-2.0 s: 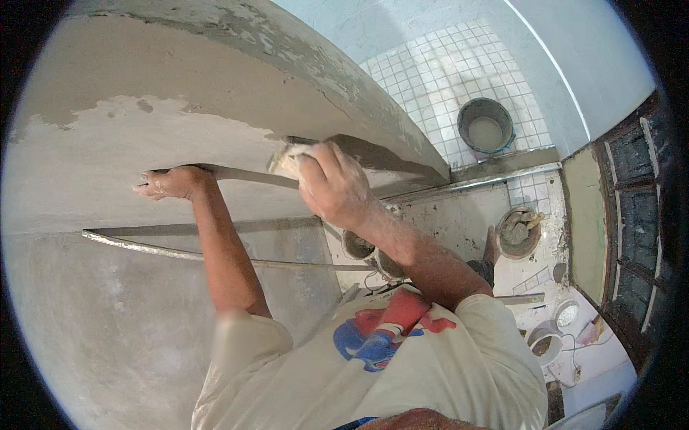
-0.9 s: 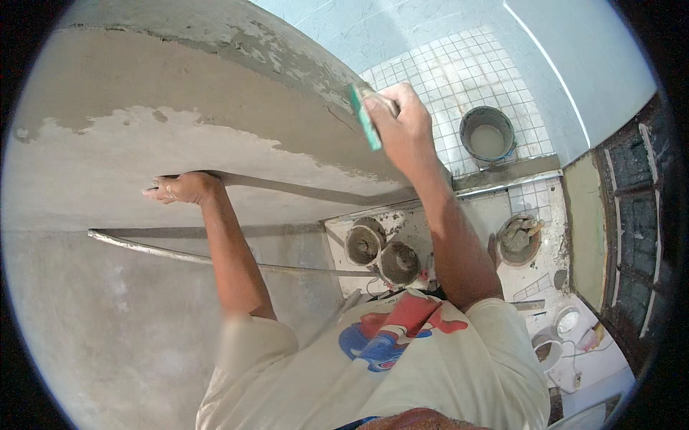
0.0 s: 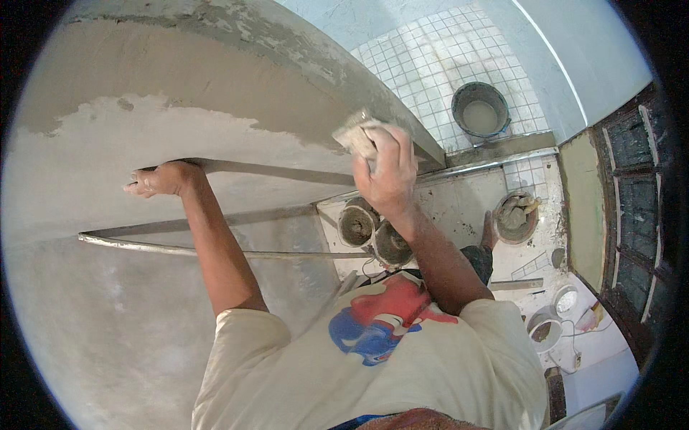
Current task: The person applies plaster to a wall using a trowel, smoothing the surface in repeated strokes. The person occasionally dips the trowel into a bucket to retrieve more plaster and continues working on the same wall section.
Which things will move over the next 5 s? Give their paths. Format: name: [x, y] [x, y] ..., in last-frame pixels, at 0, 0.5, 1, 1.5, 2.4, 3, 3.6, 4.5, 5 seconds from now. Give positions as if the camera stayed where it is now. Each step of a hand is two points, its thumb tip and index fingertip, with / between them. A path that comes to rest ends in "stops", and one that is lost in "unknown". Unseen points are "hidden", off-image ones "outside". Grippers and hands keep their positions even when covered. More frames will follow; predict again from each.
wooden plastering float with green pad: [358, 135] [338, 131] [298, 169] [316, 126] [261, 118] [251, 81] [320, 44] [435, 79] [541, 190]
left hand: [139, 161]/[129, 179] [146, 159]/[134, 175] [147, 160]/[139, 165] [153, 157]/[147, 163] [166, 150]/[160, 152] [160, 150]/[148, 162] [220, 219]/[210, 215] [379, 243]/[374, 240] [423, 260]/[417, 257]
right hand: [365, 148]/[372, 128] [342, 153]/[344, 136] [313, 177]/[304, 164] [328, 148]/[316, 129] [284, 130]/[271, 112] [282, 115]/[263, 91] [315, 35]/[328, 33] [444, 70]/[436, 60] [548, 185]/[541, 182]

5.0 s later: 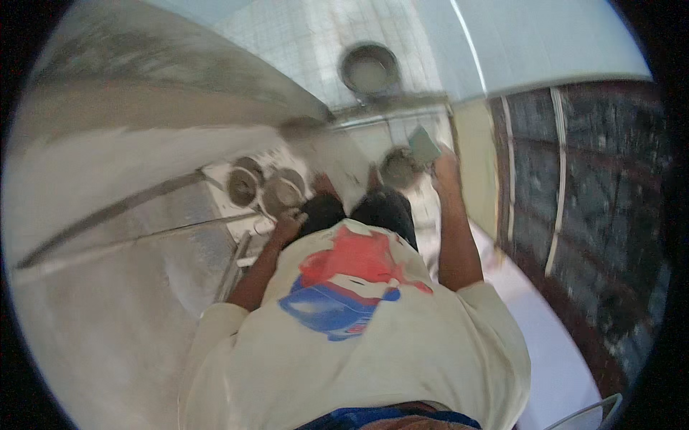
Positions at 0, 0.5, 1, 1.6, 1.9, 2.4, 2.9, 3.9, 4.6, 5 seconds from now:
wooden plastering float with green pad: [424, 146] [393, 172] [395, 180] [389, 149] [268, 149] [218, 113] [213, 128] [225, 126] [201, 129] [182, 119]
left hand: [306, 214]/[301, 211] [299, 226]/[293, 220] [299, 233]/[297, 230] [299, 216]/[297, 211] [273, 207]/[269, 198] [248, 226]/[246, 221] [237, 201]/[239, 198] [249, 217]/[246, 211] [255, 222]/[248, 215] [250, 219]/[249, 216]
right hand: [432, 143]/[425, 139] [394, 171]/[396, 171] [394, 178]/[396, 178] [389, 152]/[385, 135] [292, 162]/[280, 144] [240, 132]/[217, 113] [230, 139]/[211, 126] [242, 137]/[225, 125] [223, 142]/[201, 132] [204, 142]/[188, 134]

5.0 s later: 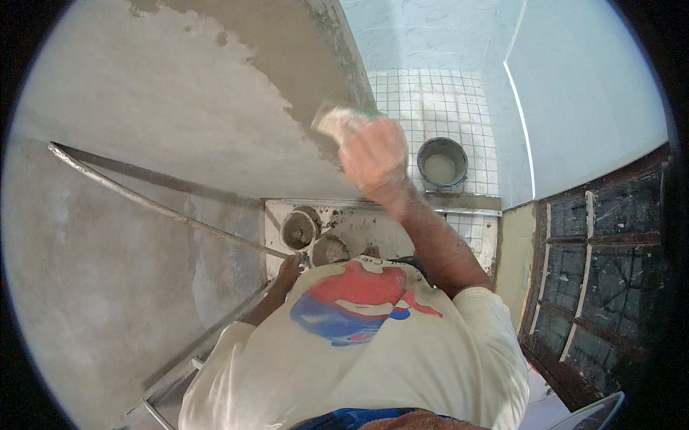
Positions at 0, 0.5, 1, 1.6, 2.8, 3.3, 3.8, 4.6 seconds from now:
wooden plastering float with green pad: [340, 124] [385, 137] [377, 122] [392, 125] [336, 115] [346, 130] [375, 130] [352, 101]
left hand: [303, 259]/[302, 258] [300, 263]/[301, 264] [312, 281]/[311, 278] [325, 281]/[324, 282] [309, 270]/[309, 268] [308, 281]/[303, 279] [306, 295]/[306, 282] [306, 281]/[305, 279]
right hand: [345, 148]/[341, 135] [388, 146]/[387, 132] [384, 121]/[384, 107] [396, 136]/[400, 113] [348, 144]/[339, 127] [353, 151]/[343, 138] [379, 128]/[381, 122] [360, 100]/[366, 102]

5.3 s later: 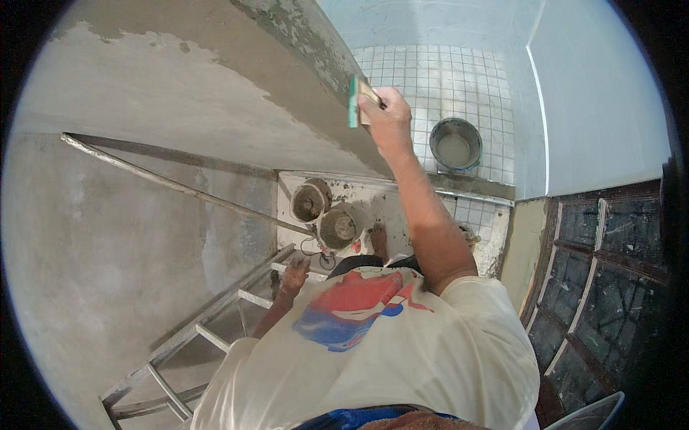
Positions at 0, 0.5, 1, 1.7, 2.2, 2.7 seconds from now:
wooden plastering float with green pad: [358, 102] [356, 145] [323, 123] [293, 106] [342, 197] [444, 257]
left hand: [305, 259]/[305, 257] [302, 261]/[300, 255] [282, 238]/[281, 229] [288, 232]/[286, 227] [296, 239]/[295, 241] [340, 249]/[337, 248]
right hand: [359, 99]/[366, 98] [359, 149]/[370, 137] [318, 138]/[325, 126] [294, 127]/[298, 113] [348, 203]/[351, 189] [445, 253]/[448, 256]

